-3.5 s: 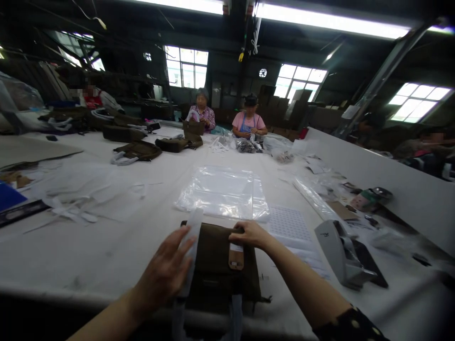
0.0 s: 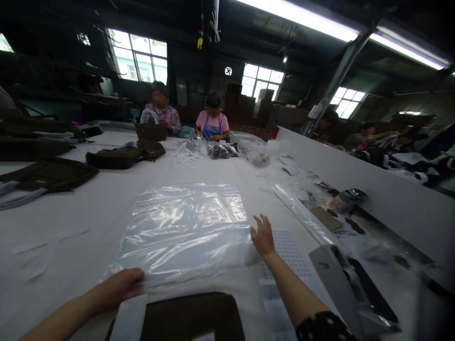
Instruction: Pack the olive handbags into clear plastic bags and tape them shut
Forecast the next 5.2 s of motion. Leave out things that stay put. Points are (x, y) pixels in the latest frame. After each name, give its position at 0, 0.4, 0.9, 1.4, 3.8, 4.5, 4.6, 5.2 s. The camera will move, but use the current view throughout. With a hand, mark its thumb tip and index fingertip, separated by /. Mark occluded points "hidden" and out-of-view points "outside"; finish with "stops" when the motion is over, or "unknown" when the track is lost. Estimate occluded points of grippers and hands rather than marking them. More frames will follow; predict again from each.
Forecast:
olive handbag: (185, 320) (185, 320) (185, 320) (185, 320) hidden outside outside outside
clear plastic bag: hidden (190, 231) (187, 252) (190, 245) hidden outside hidden hidden
right hand: (253, 237)/(252, 227) (228, 261)/(227, 262) (230, 233)/(230, 237) (239, 291)/(238, 286) unknown

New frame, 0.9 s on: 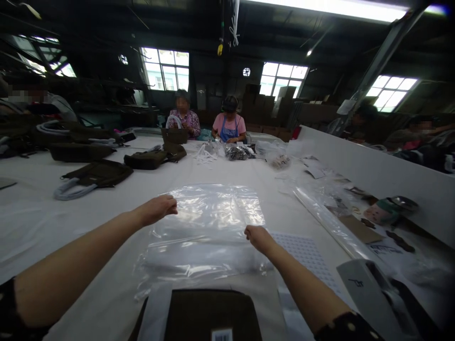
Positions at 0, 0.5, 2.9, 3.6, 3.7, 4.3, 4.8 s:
olive handbag: (203, 317) (203, 317) hidden outside outside outside outside
clear plastic bag: (206, 246) (208, 242) hidden outside hidden hidden outside
left hand: (176, 209)/(174, 212) (161, 274)/(162, 276) unknown
right hand: (247, 232)/(246, 237) (255, 291)/(253, 286) unknown

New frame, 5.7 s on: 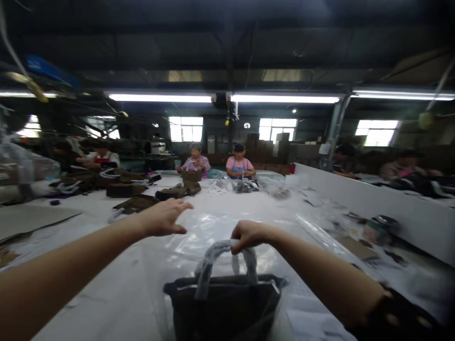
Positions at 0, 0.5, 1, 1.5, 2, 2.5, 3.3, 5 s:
olive handbag: (224, 308) (222, 310) (224, 310) (219, 251) (224, 292) (235, 278) stops
clear plastic bag: (220, 282) (219, 275) (223, 283) (218, 251) (224, 327) (238, 300) stops
white sticker sheet: (309, 308) (309, 308) (309, 308) (309, 308) (309, 308) (309, 308) (332, 275) (321, 279)
left hand: (186, 231)/(192, 216) (151, 208)/(150, 200) (160, 237)/(164, 237) (164, 243)/(162, 252) (162, 336)/outside (286, 288)/(283, 285) (314, 322)/(307, 321) unknown
right hand: (236, 255)/(237, 252) (292, 217)/(294, 215) (286, 232)/(284, 236) (286, 242)/(284, 254) outside outside outside outside

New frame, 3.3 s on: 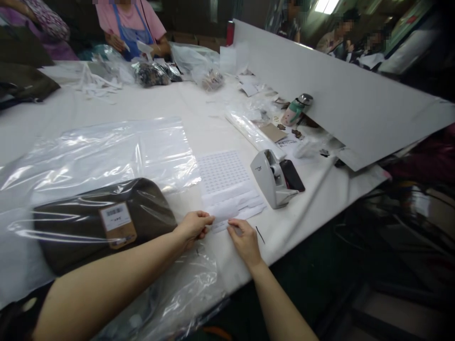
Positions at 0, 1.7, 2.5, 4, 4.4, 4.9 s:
olive handbag: (107, 225) (107, 225) (107, 225) (107, 225) (107, 225) (111, 253)
clear plastic bag: (117, 254) (117, 254) (117, 254) (117, 254) (117, 254) (106, 279)
small white sticker: hidden hidden (229, 227) (230, 242) (185, 220) outside
white sticker sheet: (226, 188) (221, 186) (222, 187) (222, 188) (215, 195) (215, 195)
right hand: (231, 227)/(229, 222) (228, 235)/(222, 235) (232, 233)/(228, 232) (235, 242)/(232, 246) (192, 232)/(187, 229) outside

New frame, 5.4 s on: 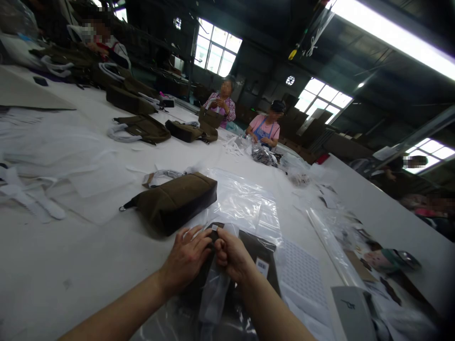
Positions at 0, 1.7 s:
olive handbag: (227, 279) (244, 288)
clear plastic bag: (217, 298) (245, 270)
left hand: (209, 249)/(214, 241) (130, 241)/(179, 195)
right hand: (217, 226)/(216, 233) (363, 268)/(345, 268)

